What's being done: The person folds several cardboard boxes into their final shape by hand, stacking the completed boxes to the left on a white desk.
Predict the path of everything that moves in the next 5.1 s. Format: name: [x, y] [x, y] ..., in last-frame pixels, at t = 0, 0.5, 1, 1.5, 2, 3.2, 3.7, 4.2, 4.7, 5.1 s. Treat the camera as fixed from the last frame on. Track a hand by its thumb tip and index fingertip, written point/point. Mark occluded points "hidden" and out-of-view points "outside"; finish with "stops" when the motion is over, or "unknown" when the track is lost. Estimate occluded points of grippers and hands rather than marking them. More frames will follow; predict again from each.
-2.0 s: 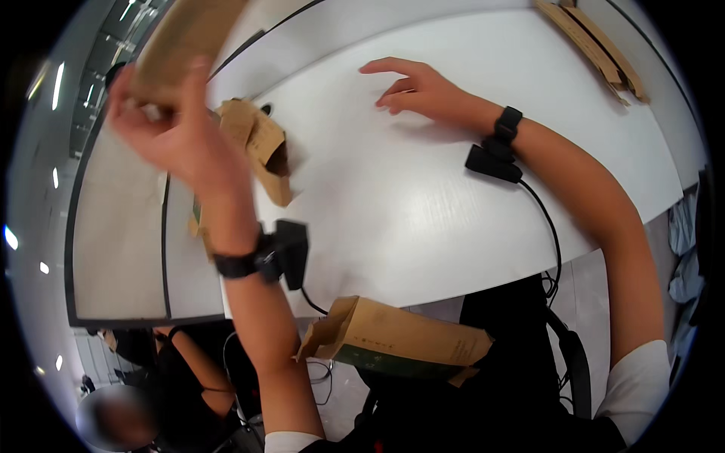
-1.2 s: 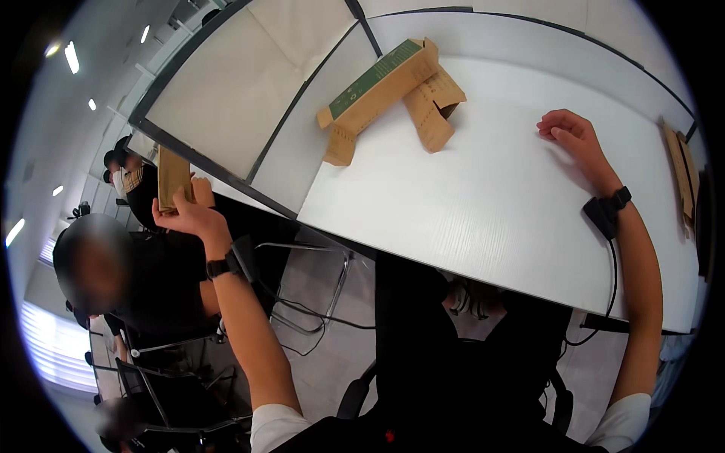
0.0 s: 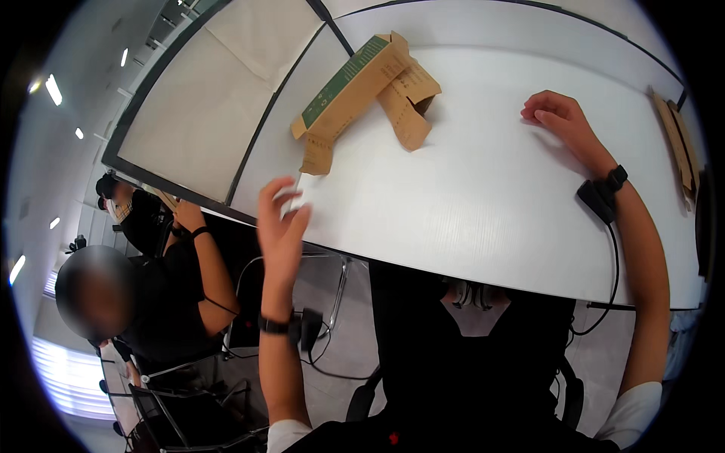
brown and green cardboard box: [349, 88] [355, 56] [537, 68] [532, 99] [473, 86] [474, 77] [459, 72] [466, 73] [477, 81] [482, 84]
left hand: [314, 200]/[293, 171] [356, 100]/[333, 87] [493, 105]/[489, 86] [463, 111]/[467, 89] [412, 90]/[404, 74] [473, 118]/[492, 92] [463, 106]/[467, 95] [463, 85]/[458, 83] [462, 103]/[460, 97] [460, 114]/[482, 106]
right hand: [537, 113]/[529, 111] [522, 113]/[516, 113] [529, 111]/[536, 79] [505, 137]/[512, 102] [524, 123]/[539, 69] [521, 117]/[512, 89] [508, 128]/[500, 125] [494, 134]/[499, 101] [523, 100]/[518, 113] [519, 106]/[514, 116]

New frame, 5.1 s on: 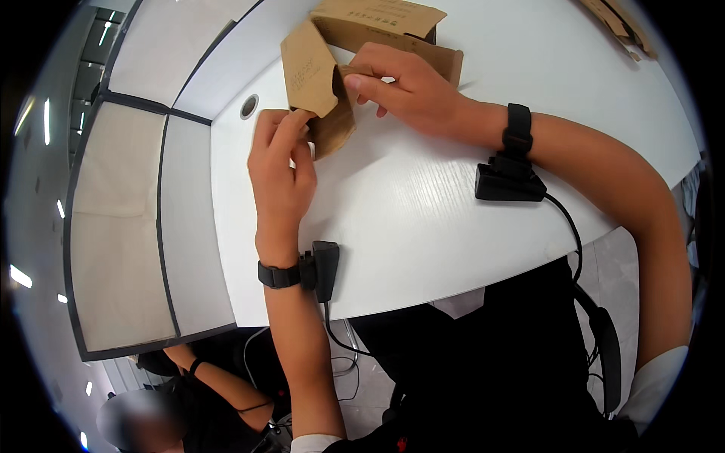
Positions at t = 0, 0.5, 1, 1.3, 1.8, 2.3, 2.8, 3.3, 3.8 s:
left hand: [296, 136]/[310, 113] [319, 123]/[289, 135] [333, 129]/[306, 143] [326, 120]/[303, 133] [324, 128]/[301, 91] [325, 122]/[302, 85] [311, 114]/[295, 93] [347, 111]/[311, 110] [322, 112]/[298, 111]
right hand: [348, 84]/[358, 93] [349, 91]/[328, 70] [356, 91]/[312, 68] [357, 95]/[314, 71] [361, 80]/[327, 56] [353, 86]/[324, 61] [353, 107]/[323, 61] [353, 109]/[319, 63] [347, 110]/[308, 94]

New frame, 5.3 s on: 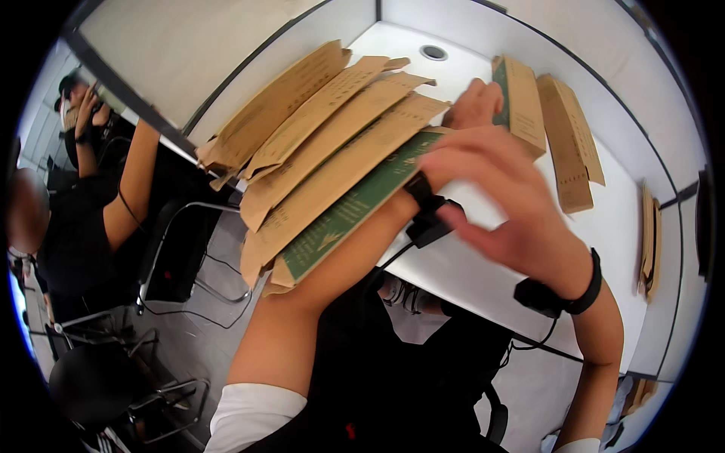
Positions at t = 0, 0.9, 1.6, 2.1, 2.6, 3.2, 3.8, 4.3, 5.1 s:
brown and green cardboard box: [519, 104] [519, 104] [519, 104] [519, 104] [492, 74] [367, 27] [369, 40] stops
brown and green cardboard box: [570, 138] [570, 138] [570, 138] [570, 138] [560, 136] [553, 134] [545, 130] [551, 130] [553, 151]
stack of flattened cardboard boxes: [323, 159] [255, 139] [592, 116] [646, 199] [651, 241] stops
left hand: [480, 124]/[494, 112] [514, 131]/[505, 105] [455, 99]/[475, 75] [466, 99]/[480, 73] [471, 104]/[462, 74] [343, 46]/[332, 22] [537, 185]/[536, 116] [530, 139]/[519, 125] [526, 156]/[525, 153]
right hand: [464, 202]/[435, 163] [291, 112]/[265, 75] [636, 80]/[645, 54] [626, 154]/[641, 137] [561, 165]/[577, 142] [559, 165]/[584, 142] [538, 184]/[565, 135] [544, 179]/[563, 138] [582, 158]/[556, 148]

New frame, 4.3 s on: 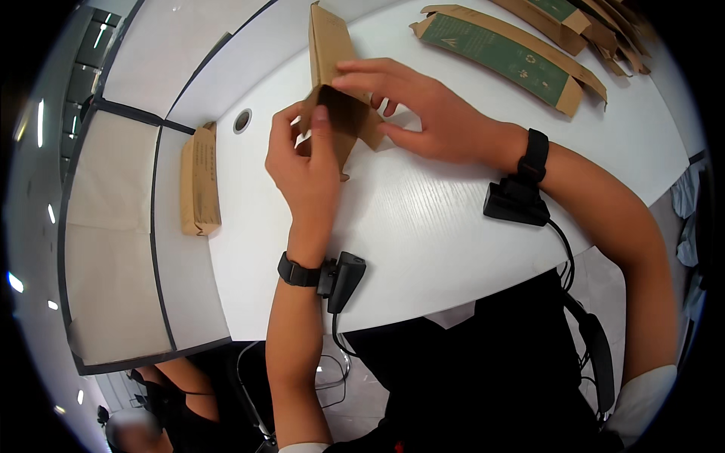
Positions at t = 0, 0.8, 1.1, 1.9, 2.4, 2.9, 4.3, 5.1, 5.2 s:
brown and green cardboard box: [338, 82] [373, 87] [291, 63] [338, 81] [350, 65] [341, 76] [358, 69] [332, 104] [332, 101]
left hand: [334, 113]/[317, 113] [346, 131]/[344, 129] [349, 131]/[272, 78] [348, 135]/[296, 76] [323, 114]/[323, 119] [311, 118]/[321, 93] [324, 138]/[348, 132] [349, 119]/[348, 104] [358, 121]/[351, 112]
right hand: [384, 125]/[337, 85] [383, 63]/[381, 71] [389, 102]/[373, 36] [366, 123]/[343, 74] [375, 109]/[367, 54] [386, 83]/[384, 62] [406, 90]/[354, 56] [376, 89]/[363, 44] [377, 87]/[360, 35]

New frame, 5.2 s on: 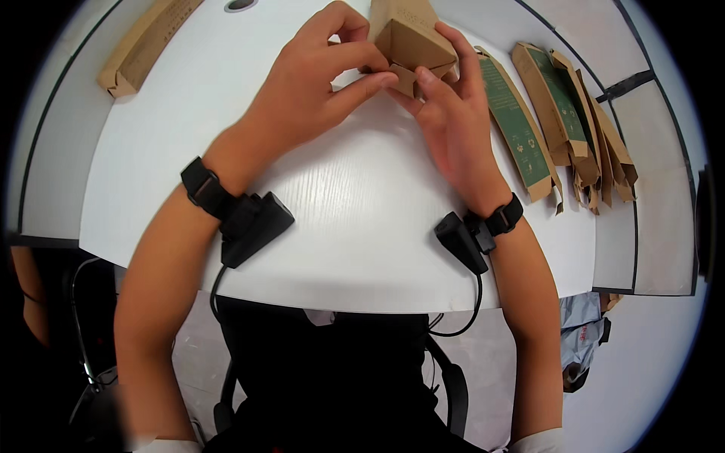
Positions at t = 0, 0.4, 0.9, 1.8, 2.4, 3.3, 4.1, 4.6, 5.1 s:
brown and green cardboard box: [410, 40] [405, 33] [401, 25] [161, 24] [186, 20] [180, 25] stops
brown and green cardboard box: [517, 127] [517, 127] [517, 127] [517, 127] [517, 127] [513, 114] outside [362, 34] [379, 34]
left hand: [374, 79]/[377, 65] [373, 70]/[365, 65] [391, 99]/outside [137, 68]/[110, 51] [172, 57]/[144, 40] [205, 36]/[219, 4] [334, 115]/[325, 17] [268, 62]/outside [319, 100]/[332, 25]
right hand: [422, 65]/[439, 20] [405, 72]/[424, 28] [416, 79]/[415, 26] [367, 102]/[348, 86] [362, 103]/[338, 103] [502, 127]/[528, 101] [381, 121]/[410, 32] [443, 88]/[430, 23] [348, 127]/[373, 46]

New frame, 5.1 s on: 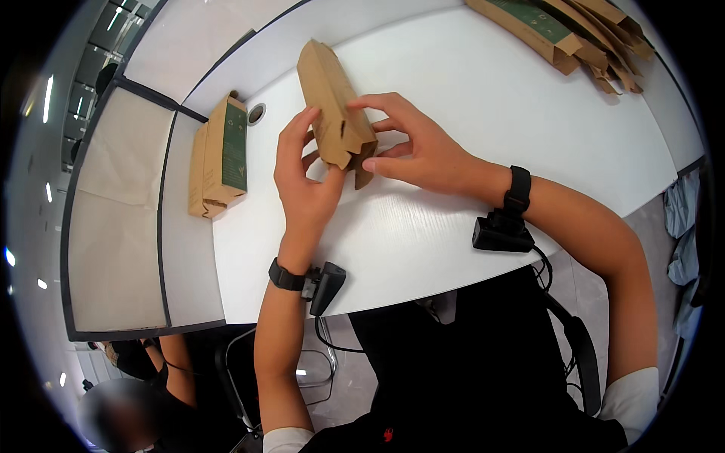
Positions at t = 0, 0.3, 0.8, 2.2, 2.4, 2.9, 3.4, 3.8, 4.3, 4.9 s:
brown and green cardboard box: [335, 108] [348, 105] [350, 105] [309, 110] [320, 102] [329, 102] [345, 90] [325, 80] [361, 66] [352, 75]
left hand: [347, 157]/[317, 106] [339, 160]/[334, 115] [348, 151]/[328, 120] [349, 137]/[318, 113] [361, 139]/[333, 112] [362, 126]/[337, 117] [369, 129]/[351, 125] [375, 90]/[352, 94] [368, 118]/[360, 118] [353, 112]/[333, 97]
right hand: [370, 167]/[349, 104] [368, 165]/[360, 94] [383, 121]/[385, 115] [377, 129]/[363, 105] [387, 123]/[383, 89] [390, 102]/[388, 95] [382, 88]/[387, 86] [373, 107]/[377, 63] [374, 125]/[379, 44] [374, 124]/[370, 74]

